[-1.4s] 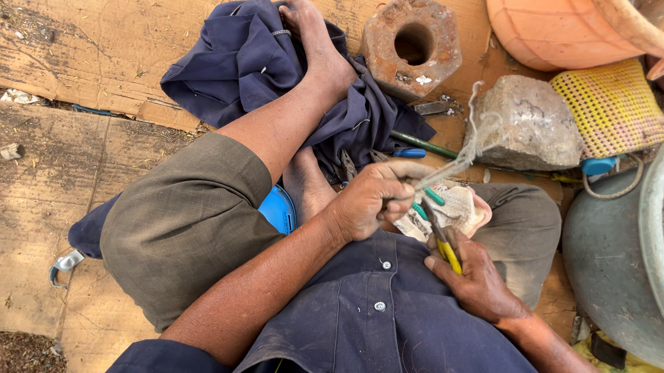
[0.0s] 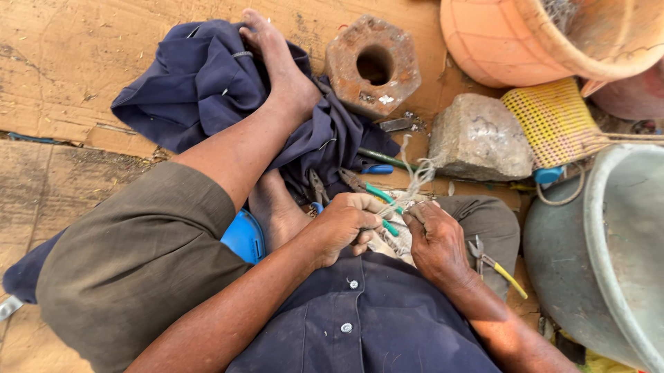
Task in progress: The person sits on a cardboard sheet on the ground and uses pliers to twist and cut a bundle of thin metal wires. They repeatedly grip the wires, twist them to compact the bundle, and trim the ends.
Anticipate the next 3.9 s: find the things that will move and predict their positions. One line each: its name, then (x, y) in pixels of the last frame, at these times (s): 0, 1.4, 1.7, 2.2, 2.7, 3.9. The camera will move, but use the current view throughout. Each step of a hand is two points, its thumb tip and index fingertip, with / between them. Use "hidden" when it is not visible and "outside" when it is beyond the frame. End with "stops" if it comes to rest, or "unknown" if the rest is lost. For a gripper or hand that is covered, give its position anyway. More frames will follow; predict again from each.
bundle of thin metal wires: (408, 194) (355, 184) (343, 183) (343, 186) (341, 184) (353, 193)
green-handled pliers: (373, 197) (392, 193) (417, 208) (383, 216) (378, 220) (392, 233)
left hand: (380, 219)/(390, 217) (354, 169)/(368, 177) (352, 156)/(361, 165) (347, 163)/(356, 170) (347, 165)/(353, 171) (349, 173)/(352, 189)
right hand: (410, 219)/(411, 216) (393, 222)/(400, 217) (414, 244)/(411, 231) (381, 250)/(382, 225) (376, 253)/(380, 232) (396, 267)/(387, 267)

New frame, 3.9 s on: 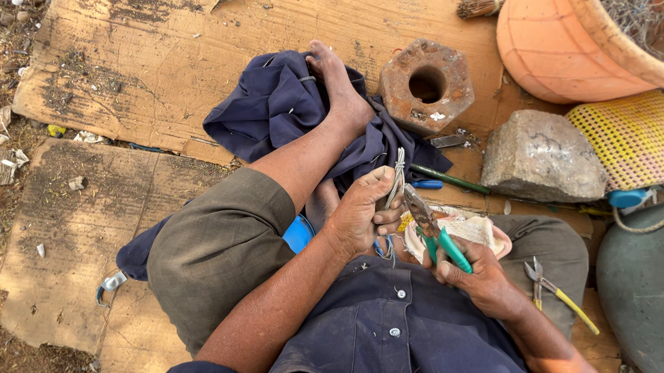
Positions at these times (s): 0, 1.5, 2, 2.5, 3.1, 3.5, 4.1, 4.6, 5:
bundle of thin metal wires: (394, 191) (395, 194) (386, 188) (384, 181) (358, 179) (386, 191) (383, 185) stops
green-handled pliers: (434, 232) (446, 232) (424, 228) (417, 223) (427, 234) (649, 69) (446, 181) (427, 193) (423, 194)
short wire offcut: hidden hidden hidden hidden (395, 174) outside hidden hidden hidden
left hand: (390, 172)/(393, 187) (405, 180)/(403, 188) (390, 169)/(394, 175) (387, 161)/(388, 169) (357, 142)/(360, 147) (389, 171)/(402, 172) (385, 164)/(402, 165) (387, 164)/(394, 164) (381, 156)/(386, 156)
right hand: (438, 267)/(429, 267) (444, 262)/(449, 251) (422, 258)/(429, 244) (411, 254)/(420, 243) (426, 264)/(431, 242) (612, 110)/(621, 128) (441, 205)/(452, 214) (430, 217)/(438, 199) (420, 210)/(428, 194)

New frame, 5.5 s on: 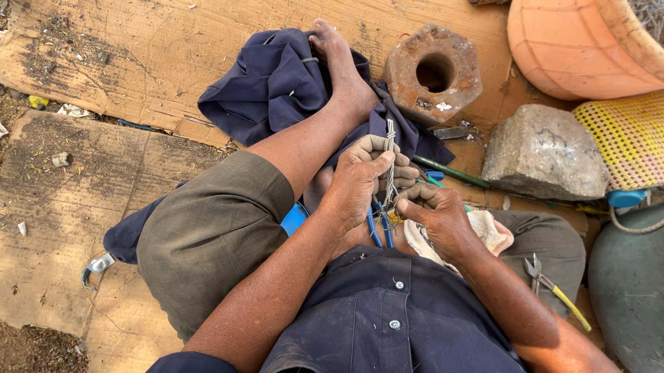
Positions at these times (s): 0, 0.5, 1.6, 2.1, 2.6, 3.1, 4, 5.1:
bundle of thin metal wires: (390, 173) (416, 162) (427, 168) (429, 169) (408, 169) (409, 168) (449, 193) (617, 295)
left hand: (391, 149)/(396, 149) (416, 178)/(413, 183) (422, 186)/(420, 181) (427, 210)/(433, 201) (421, 195)/(415, 197) (416, 196)/(411, 196) (454, 229)/(447, 218) (610, 231)/(600, 212)
right hand: (400, 205)/(395, 204) (413, 193)/(414, 198) (428, 197)/(424, 201) (442, 193)/(439, 196) (420, 220)/(432, 199) (444, 197)/(443, 198) (462, 233)/(468, 220) (552, 268)/(550, 269)

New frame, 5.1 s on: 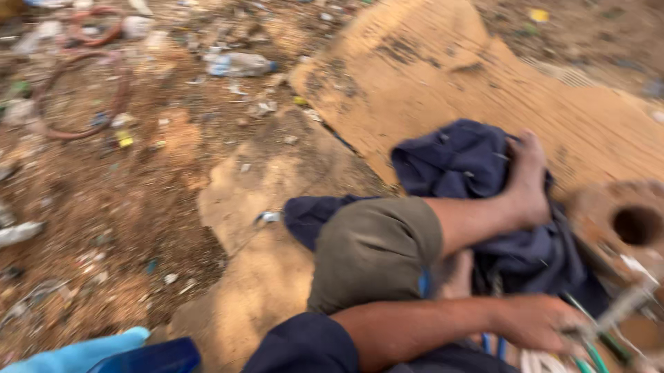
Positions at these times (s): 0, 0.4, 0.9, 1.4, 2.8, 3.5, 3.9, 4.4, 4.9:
bundle of thin metal wires: (617, 311) (419, 194) (418, 202) (412, 192) (428, 212) (428, 213) (429, 207) (423, 209) (425, 214)
left hand: (603, 245)/(595, 224) (426, 210)/(421, 212) (415, 202)/(417, 224) (413, 201)/(412, 213) (423, 212)/(417, 225) (420, 217)/(416, 220) (425, 216)/(420, 221) (419, 213)/(417, 223) (427, 225)/(437, 226)
right hand: (546, 284)/(544, 285) (444, 236)/(443, 242) (446, 235)/(452, 236) (430, 232)/(428, 240) (462, 248)/(470, 242) (448, 261)/(451, 253) (447, 255)/(451, 246) (435, 243)/(439, 238) (514, 273)/(532, 249)

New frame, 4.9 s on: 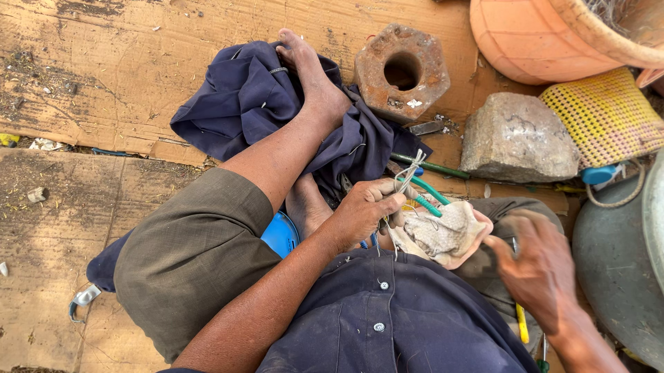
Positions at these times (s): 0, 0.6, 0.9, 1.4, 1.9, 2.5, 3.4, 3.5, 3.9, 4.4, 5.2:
bundle of thin metal wires: (400, 189) (404, 188) (402, 184) (409, 198) (418, 207) (417, 212) (409, 206) (411, 207) stops
yellow-handled cutting pliers: (521, 306) (529, 281) (544, 306) (503, 308) (486, 275) (461, 251) (460, 251) (460, 249) (448, 243) stops
left hand: (403, 199)/(413, 199) (403, 193)/(422, 188) (405, 195)/(420, 186) (409, 211)/(407, 216) (411, 220)/(408, 224) (413, 224)/(407, 218) (407, 218)/(401, 214) (409, 218)/(399, 215) (408, 222)/(398, 216) (410, 222)/(400, 215) (411, 221)/(407, 211)
right hand: (489, 240)/(504, 216) (508, 300)/(531, 287) (526, 298)/(535, 294) (512, 344)/(502, 295) (484, 317)/(479, 286) (461, 293)/(451, 268) (473, 290)/(451, 270) (471, 280)/(453, 269) (451, 269)/(440, 269) (450, 270)/(442, 268) (442, 280)/(441, 274)

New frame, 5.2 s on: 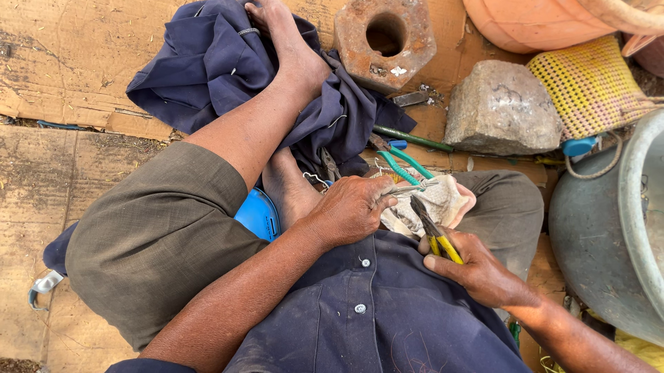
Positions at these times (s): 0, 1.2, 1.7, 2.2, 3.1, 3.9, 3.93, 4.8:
bundle of thin metal wires: (399, 191) (383, 187) (386, 206) (372, 169) (344, 136) (342, 140) (343, 140) (346, 148)
yellow-handled cutting pliers: (435, 232) (508, 267) stops
green-handled pliers: (398, 161) (398, 161) (398, 161) (398, 161) (398, 161) (410, 171) (410, 174) (391, 187)
left hand: (396, 202)/(392, 191) (385, 180)/(400, 190) (385, 213)/(407, 196) (374, 174)/(386, 173) (349, 138)/(360, 136) (344, 144)/(357, 140) (346, 145)/(357, 141) (350, 154)/(347, 153)
right hand: (426, 262)/(424, 254) (405, 214)/(401, 211) (427, 239)/(431, 240) outside (420, 203)/(428, 191) (410, 208)/(411, 200) (409, 212)/(409, 205) (391, 221)/(396, 207)

